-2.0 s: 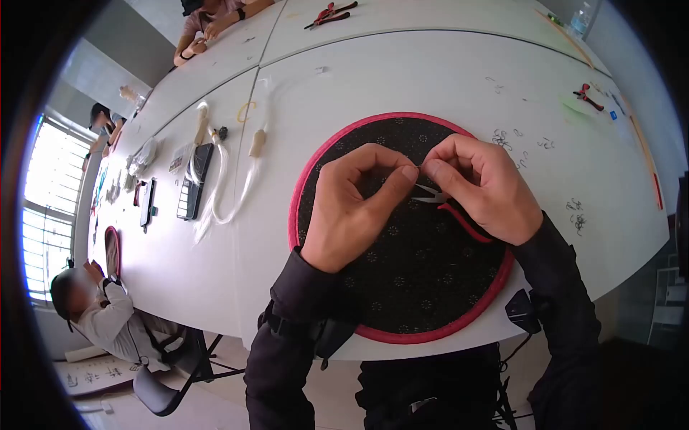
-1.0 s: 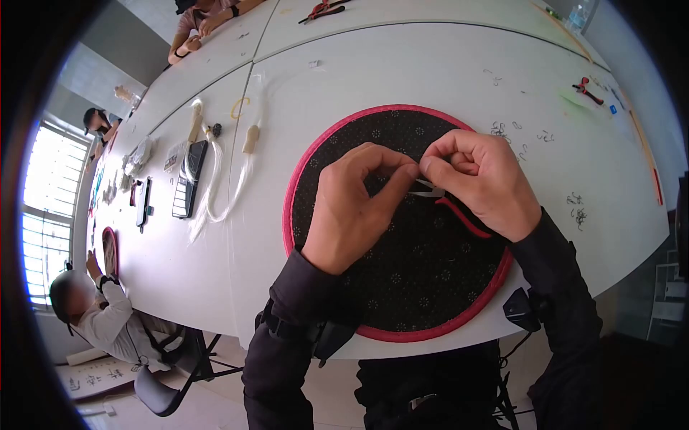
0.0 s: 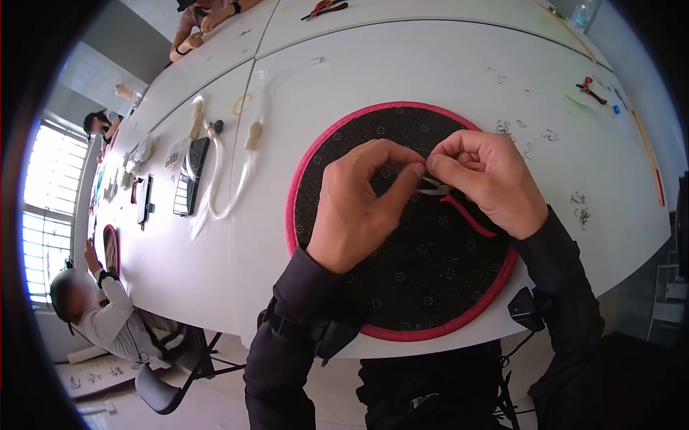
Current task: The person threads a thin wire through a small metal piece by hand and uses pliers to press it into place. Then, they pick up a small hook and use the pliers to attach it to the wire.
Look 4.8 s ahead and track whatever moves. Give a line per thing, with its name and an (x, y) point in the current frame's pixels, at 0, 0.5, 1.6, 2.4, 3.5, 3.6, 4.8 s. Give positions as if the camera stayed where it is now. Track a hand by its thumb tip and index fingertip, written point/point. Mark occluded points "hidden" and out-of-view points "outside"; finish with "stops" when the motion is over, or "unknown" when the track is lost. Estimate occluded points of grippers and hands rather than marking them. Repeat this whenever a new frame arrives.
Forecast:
right hand: (434, 160)/(433, 167) (440, 145)/(442, 160) (437, 159)/(441, 168) (435, 157)/(434, 166) (435, 162)/(434, 169) (437, 159)/(436, 167) (437, 150)/(434, 159)

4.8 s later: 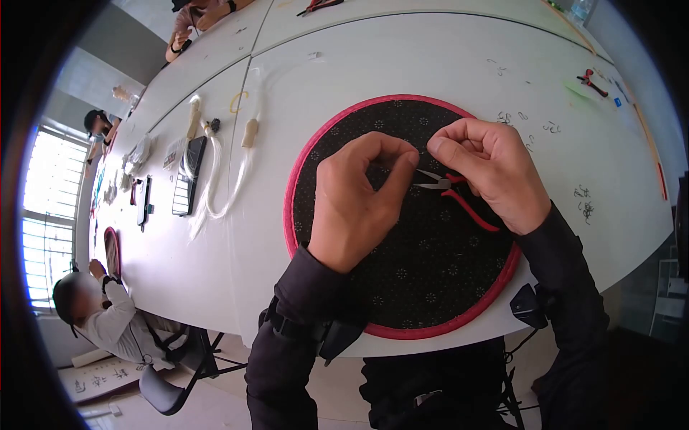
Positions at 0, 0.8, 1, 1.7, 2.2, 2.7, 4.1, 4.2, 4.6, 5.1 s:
left hand: (409, 157)/(404, 154) (409, 158)/(405, 155) (407, 158)/(403, 156) (411, 161)/(406, 156) (409, 165)/(405, 161) (409, 168)/(411, 152) (407, 155)/(403, 155) (404, 153)/(398, 153) (411, 165)/(405, 162) (422, 164)/(417, 162)
right hand: (434, 142)/(432, 152) (431, 148)/(432, 158) (435, 144)/(438, 157) (435, 156)/(439, 163) (433, 154)/(433, 158) (433, 156)/(431, 165) (432, 153)/(431, 156) (429, 158)/(429, 160) (427, 162)/(429, 160) (432, 148)/(430, 153)

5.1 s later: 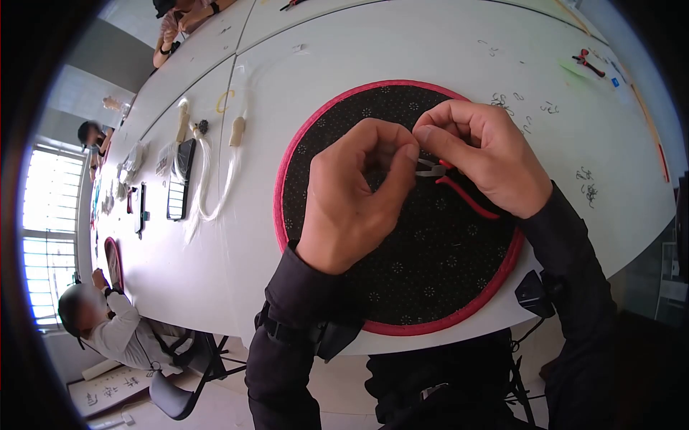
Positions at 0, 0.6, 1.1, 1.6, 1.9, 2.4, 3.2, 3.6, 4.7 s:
thin translucent wire: (416, 140) (399, 135) (399, 139) (420, 145) (422, 143) (411, 136) (421, 142) (412, 136) (423, 147)
left hand: (412, 150)/(407, 149) (385, 130)/(383, 128) (385, 137)/(382, 136) (408, 156)/(405, 156) (410, 154)/(408, 153) (397, 141)/(395, 139) (406, 153)/(403, 152) (398, 142)/(394, 140) (415, 159)/(408, 161)
right hand: (421, 133)/(421, 139) (415, 150)/(416, 152) (420, 149)/(419, 143) (423, 132)/(422, 134) (427, 129)/(422, 136) (420, 142)/(417, 147) (426, 127)/(425, 132) (422, 138)/(422, 145) (425, 131)/(421, 134)

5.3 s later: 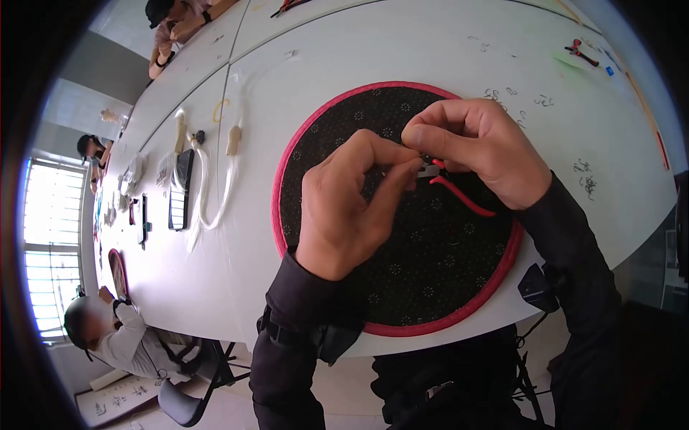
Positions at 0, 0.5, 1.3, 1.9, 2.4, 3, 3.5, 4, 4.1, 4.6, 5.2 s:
thin translucent wire: (416, 153) (394, 136) (409, 149) (405, 152) (409, 150) (394, 146) (413, 155) (393, 141) (392, 141) (414, 158) (395, 141)
left hand: (404, 164)/(400, 162) (379, 145)/(373, 144) (397, 159)/(391, 157) (392, 158)/(387, 158) (398, 158)/(393, 158) (384, 150)/(379, 151) (406, 168)/(400, 164) (380, 148)/(374, 148) (378, 148)/(373, 148) (400, 169)/(397, 166) (381, 150)/(375, 149)
right hand: (411, 138)/(410, 147) (406, 146)/(401, 150) (414, 141)/(408, 148) (415, 146)/(418, 148) (414, 139)/(409, 144) (410, 152)/(408, 154) (415, 139)/(407, 145) (410, 154)/(403, 159) (410, 154)/(403, 159) (414, 140)/(409, 147) (411, 150)/(406, 153)

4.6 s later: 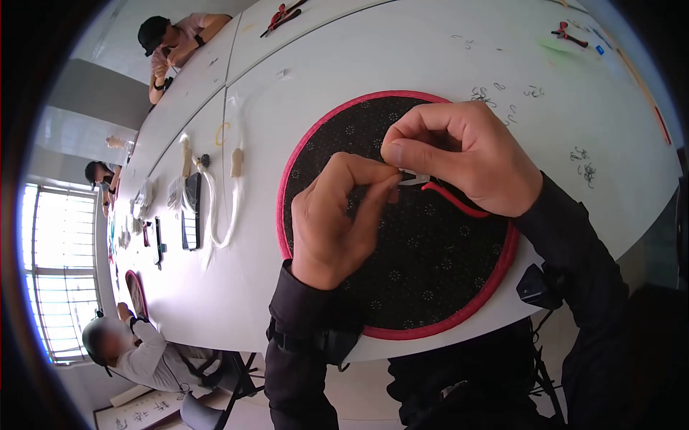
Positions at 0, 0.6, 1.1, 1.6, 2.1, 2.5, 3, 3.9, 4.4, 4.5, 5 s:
red-handled pliers: (426, 181) (426, 181) (426, 181) (426, 181) (426, 181) (426, 181) (426, 181) (360, 151) (350, 154) (351, 152) (423, 62)
thin translucent wire: (396, 169) (376, 155) (380, 160) (393, 169) (393, 170) (373, 165) (357, 156) (324, 131) (313, 136) (314, 134) (327, 123)
left hand: (387, 180)/(382, 178) (364, 165)/(357, 165) (371, 170)/(367, 168) (393, 185)/(384, 180) (396, 186)/(388, 184) (360, 156)/(357, 154) (300, 135)/(321, 137) (303, 135)/(323, 143) (304, 139)/(326, 146) (306, 141)/(327, 149) (308, 146)/(328, 159)
right hand: (392, 153)/(391, 159) (390, 162)/(389, 165) (398, 162)/(399, 159) (399, 159)/(398, 159) (395, 160)/(387, 157) (390, 173)/(385, 172) (390, 175)/(400, 182) (365, 163)/(383, 148) (356, 165)/(377, 159) (356, 159)/(376, 155) (426, 66)/(440, 87)

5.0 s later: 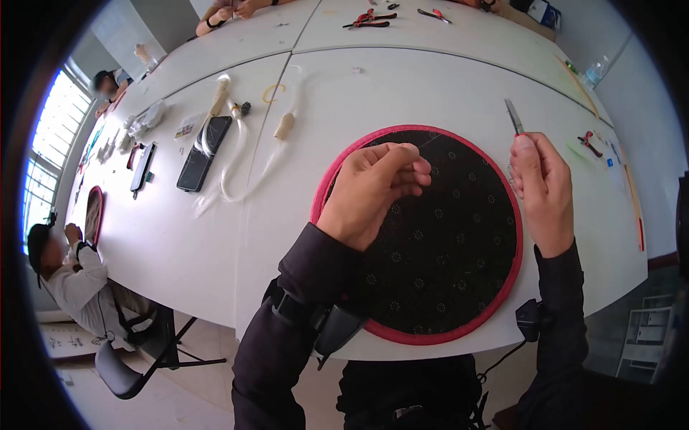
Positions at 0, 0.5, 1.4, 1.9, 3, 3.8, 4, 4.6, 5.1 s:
red-handled pliers: (521, 135) (573, 131) (453, 161) (465, 149) (464, 181) (484, 153) (491, 152) (510, 151) (485, 158)
thin translucent wire: (433, 138) (439, 145) (433, 168) (439, 165) (438, 147) (441, 143) (443, 144) (465, 157) (462, 176)
left hand: (412, 146)/(421, 165) (414, 151)/(420, 166) (422, 161)/(428, 170) (423, 160)/(431, 169) (416, 152)/(421, 160) (417, 154)/(424, 163) (419, 153)/(426, 163) (443, 158)/(437, 160) (451, 177)/(448, 169)
right hand: (521, 139)/(514, 154) (575, 127)/(565, 149) (440, 174)/(437, 188) (452, 164)/(448, 183) (464, 178)/(456, 208) (486, 152)/(481, 189) (493, 149)/(487, 189) (492, 161)/(488, 163) (472, 173)/(464, 181)

